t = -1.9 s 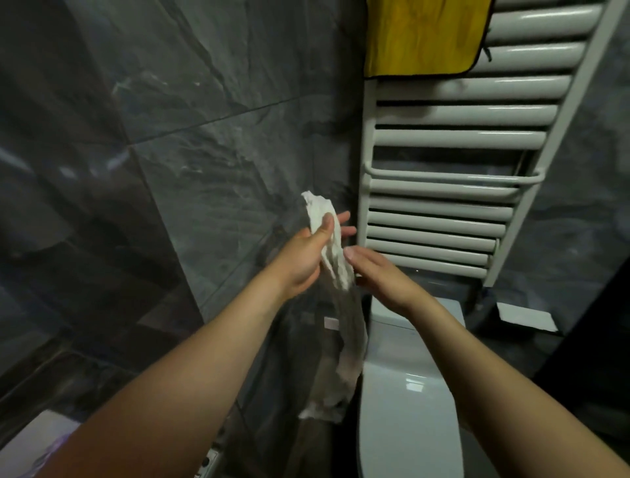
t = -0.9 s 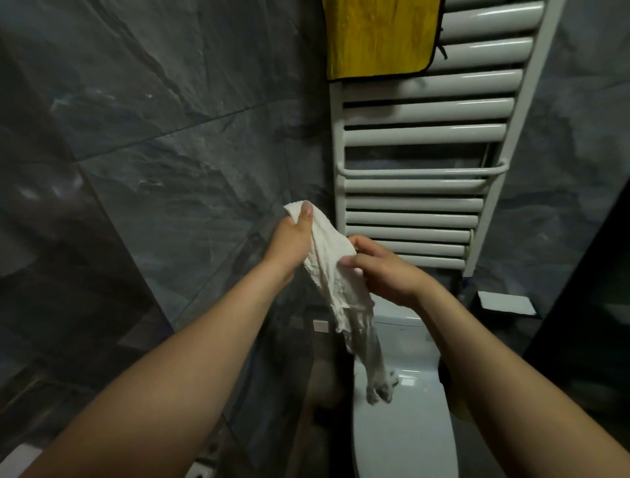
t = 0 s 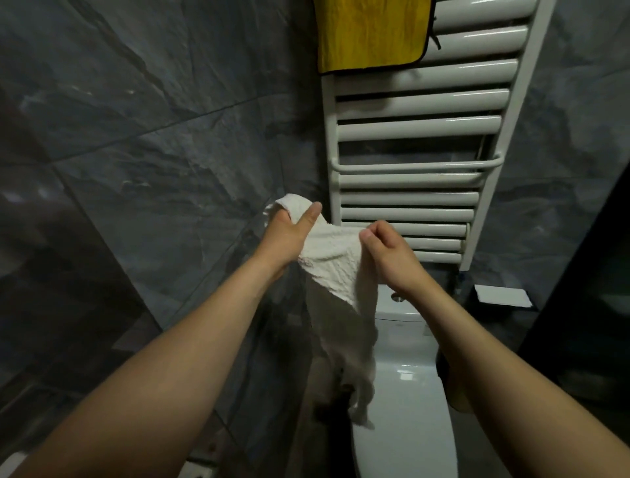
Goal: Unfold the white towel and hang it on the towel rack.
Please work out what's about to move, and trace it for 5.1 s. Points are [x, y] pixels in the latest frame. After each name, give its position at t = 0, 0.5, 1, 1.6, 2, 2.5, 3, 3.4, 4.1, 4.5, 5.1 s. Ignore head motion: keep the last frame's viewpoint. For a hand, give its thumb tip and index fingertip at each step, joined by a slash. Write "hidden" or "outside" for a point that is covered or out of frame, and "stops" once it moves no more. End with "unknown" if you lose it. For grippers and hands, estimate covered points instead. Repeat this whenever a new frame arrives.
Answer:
white towel with black logo: [343, 294] [351, 267] [319, 271] [341, 240] [400, 232] [419, 247] [391, 238] [384, 207] [383, 222] [409, 169] [455, 143]
left hand: [317, 200]/[313, 212] [317, 175]/[326, 193] [324, 178]/[329, 187] [307, 187]/[300, 174] [323, 199]/[337, 190] [413, 209]/[409, 201] [384, 169]/[369, 171] [344, 183]/[342, 182] [339, 147]/[335, 153] [354, 119]/[351, 121] [436, 34]/[397, 50]
right hand: [363, 230]/[364, 243] [370, 232]/[356, 247] [350, 219]/[345, 229] [447, 161]/[437, 172] [423, 167]/[420, 163] [408, 138]/[408, 155] [458, 175]/[455, 173] [451, 172]/[456, 178] [452, 145]/[453, 158] [495, 92]/[495, 103] outside/[566, 11]

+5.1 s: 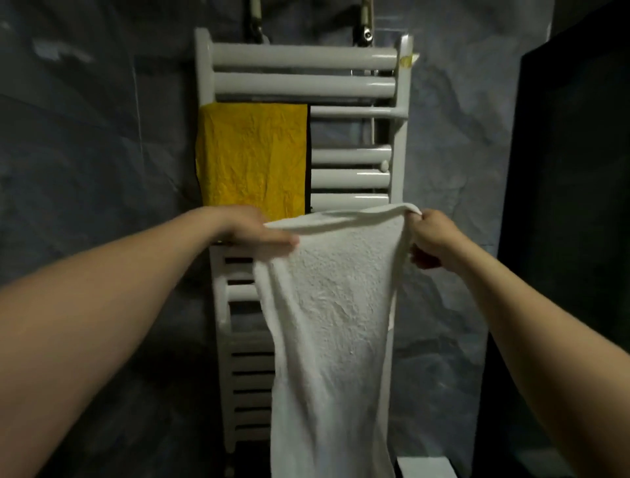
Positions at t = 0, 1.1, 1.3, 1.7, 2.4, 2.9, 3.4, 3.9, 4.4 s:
white towel with black logo: [333, 340] [367, 177] [360, 166] [347, 181] [343, 183] [336, 195] [365, 190] [346, 193] [356, 197]
left hand: [299, 239]/[269, 242] [321, 78]/[325, 70] [325, 70]/[326, 37] [323, 100]/[316, 104] [322, 106]/[313, 110] [323, 102]/[314, 105] [322, 102]/[313, 107] [315, 92]/[302, 87] [292, 98]/[285, 105]
right hand: [411, 211]/[406, 229] [398, 93]/[408, 58] [392, 84]/[404, 38] [375, 98]/[371, 71] [353, 107]/[359, 113] [397, 125]/[403, 130] [384, 85]/[389, 98] [386, 101]/[393, 107] [389, 102]/[392, 106]

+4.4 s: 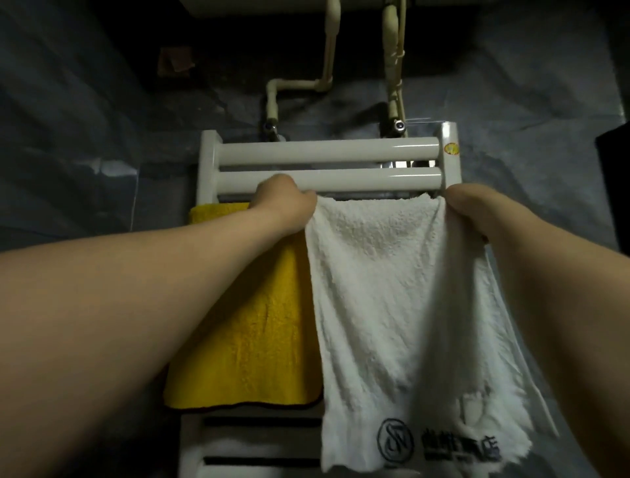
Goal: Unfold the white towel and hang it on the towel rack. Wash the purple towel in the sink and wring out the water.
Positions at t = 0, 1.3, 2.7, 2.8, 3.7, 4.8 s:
white towel with black logo: [408, 330] [373, 314] [398, 310] [398, 310] hidden hidden
left hand: [306, 189]/[298, 199] [306, 175]/[286, 185] outside outside unknown
right hand: [440, 189]/[443, 195] [480, 211]/[480, 209] outside outside unknown

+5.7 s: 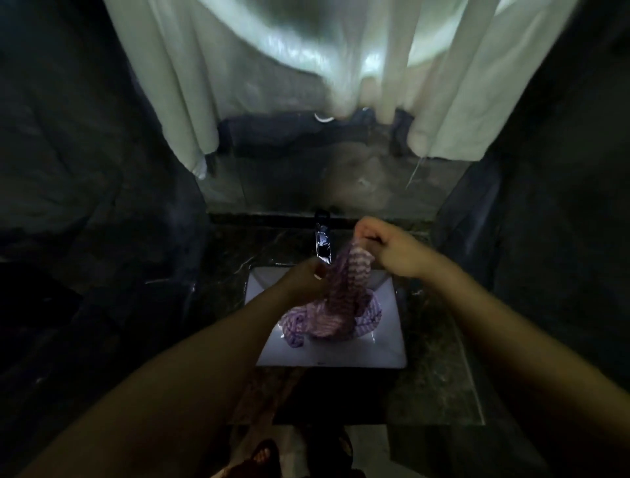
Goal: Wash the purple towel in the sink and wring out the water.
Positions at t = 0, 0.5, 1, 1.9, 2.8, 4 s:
purple and white striped towel: [345, 291] [367, 259] [346, 250] [350, 244] [342, 252] [370, 182]
left hand: [334, 284]/[329, 276] [332, 211]/[332, 226] [338, 256]/[331, 210] [335, 185]/[339, 179] [308, 217]/[304, 215] [392, 238]/[346, 160]
right hand: [361, 244]/[360, 245] [406, 201]/[407, 214] [405, 211]/[407, 216] [367, 245]/[364, 243] [370, 283]/[375, 266] [416, 134]/[393, 117]

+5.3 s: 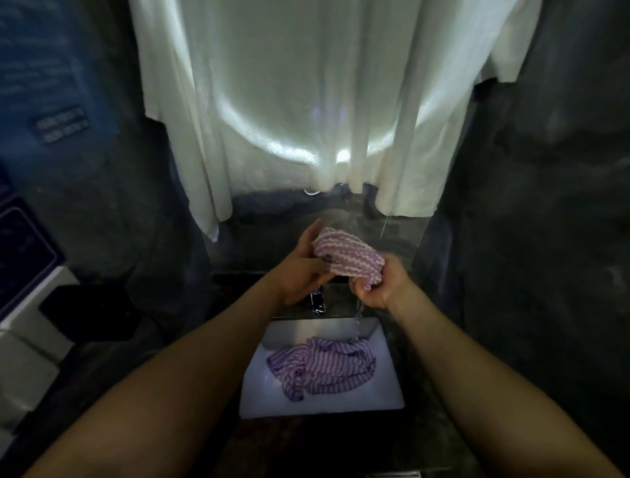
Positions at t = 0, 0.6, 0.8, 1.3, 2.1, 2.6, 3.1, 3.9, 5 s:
purple and white striped towel: [349, 255] [336, 267] [335, 267] [330, 275] [345, 269] [334, 266] [327, 271] [348, 259] [331, 262]
left hand: [327, 273]/[326, 227] [324, 239]/[327, 253] [325, 247]/[325, 259] [321, 262]/[325, 271] [327, 257]/[329, 241] [325, 246]/[326, 241] [323, 254]/[329, 257] [336, 245]/[333, 239] [315, 242]/[320, 240]
right hand: [361, 259]/[359, 259] [345, 259]/[335, 266] [346, 256]/[339, 263] [337, 274]/[336, 260] [361, 257]/[349, 270] [345, 254]/[333, 268] [341, 253]/[342, 267] [353, 251]/[338, 262] [349, 245]/[344, 261]

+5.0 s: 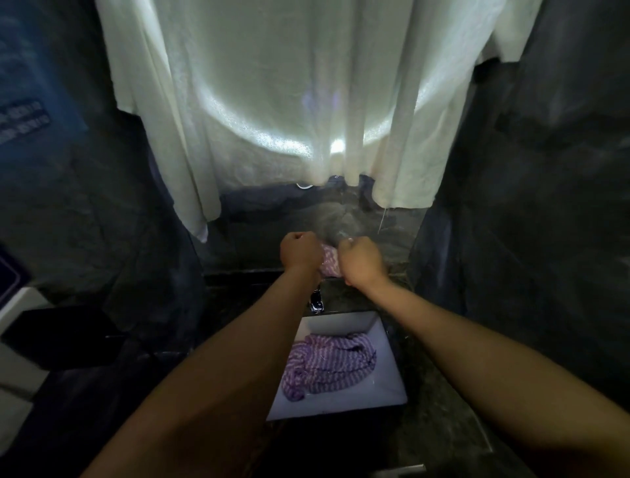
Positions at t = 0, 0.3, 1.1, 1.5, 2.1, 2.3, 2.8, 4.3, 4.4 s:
purple and white striped towel: [330, 261] [327, 270] [330, 261] [349, 261] [345, 251] [344, 251] [340, 251] [359, 245] [357, 243]
left hand: [312, 240]/[317, 237] [314, 247]/[315, 250] [304, 229]/[325, 236] [336, 251]/[328, 232] [331, 258]/[327, 240] [334, 259]/[329, 249] [341, 268]/[324, 269] [360, 246]/[349, 221] [358, 218]/[342, 219]
right hand: [348, 243]/[343, 259] [337, 243]/[339, 262] [338, 254]/[339, 266] [351, 259]/[341, 267] [353, 235]/[349, 244] [351, 230]/[344, 243] [348, 231]/[348, 248] [358, 247]/[357, 256] [351, 241]/[353, 252]

